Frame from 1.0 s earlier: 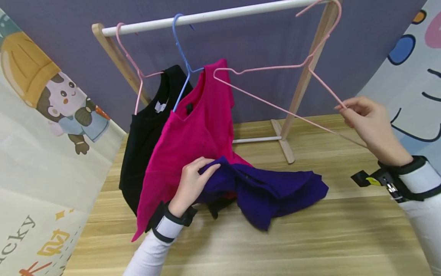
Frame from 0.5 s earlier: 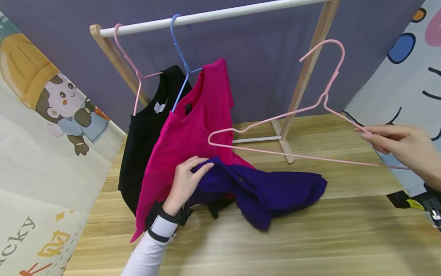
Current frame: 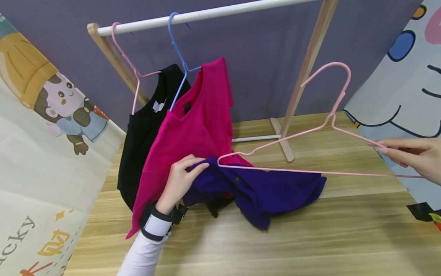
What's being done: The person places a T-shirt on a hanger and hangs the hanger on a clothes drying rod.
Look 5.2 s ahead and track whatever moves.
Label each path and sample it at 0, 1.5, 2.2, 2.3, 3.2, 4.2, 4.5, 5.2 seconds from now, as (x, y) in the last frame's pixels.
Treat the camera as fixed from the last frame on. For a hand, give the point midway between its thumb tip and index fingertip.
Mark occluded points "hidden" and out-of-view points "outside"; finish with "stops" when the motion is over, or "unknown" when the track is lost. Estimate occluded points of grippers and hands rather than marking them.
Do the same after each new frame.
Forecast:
pink wire hanger: (329, 132) (283, 154) (253, 165) (248, 165) (244, 162) (239, 160) (238, 158) (228, 158)
left hand: (209, 165) (219, 169) (234, 169) (236, 169) (242, 164) (239, 161) (236, 159) (226, 160)
right hand: (383, 144) (340, 164) (303, 175) (298, 176) (288, 173) (266, 197) (266, 204) (310, 186)

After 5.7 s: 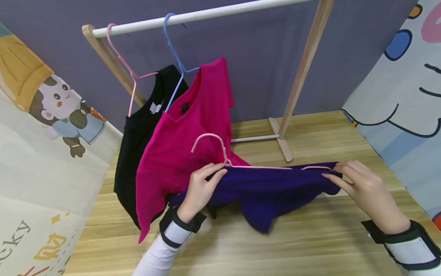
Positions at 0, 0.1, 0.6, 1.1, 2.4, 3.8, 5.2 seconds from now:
pink wire hanger: (229, 165) (231, 166) (233, 166) (239, 168) (259, 164) (266, 154) (346, 46)
dark purple T-shirt: (262, 189) (263, 188) (263, 189) (263, 192) (266, 193) (289, 198) (326, 132)
left hand: (228, 170) (230, 171) (232, 172) (237, 172) (232, 176) (227, 173) (226, 171)
right hand: (334, 177) (334, 174) (317, 162) (306, 170) (301, 169) (347, 190) (408, 121)

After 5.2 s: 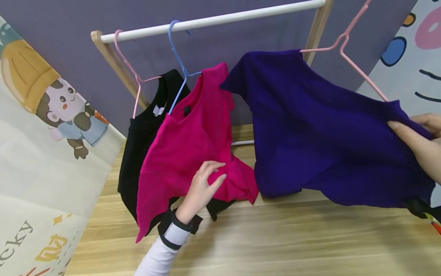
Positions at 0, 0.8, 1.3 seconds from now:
pink wire hanger: (342, 52) (300, 56) (296, 58)
dark purple T-shirt: (324, 134) (299, 128) (294, 127)
right hand: (402, 125) (345, 109) (340, 113)

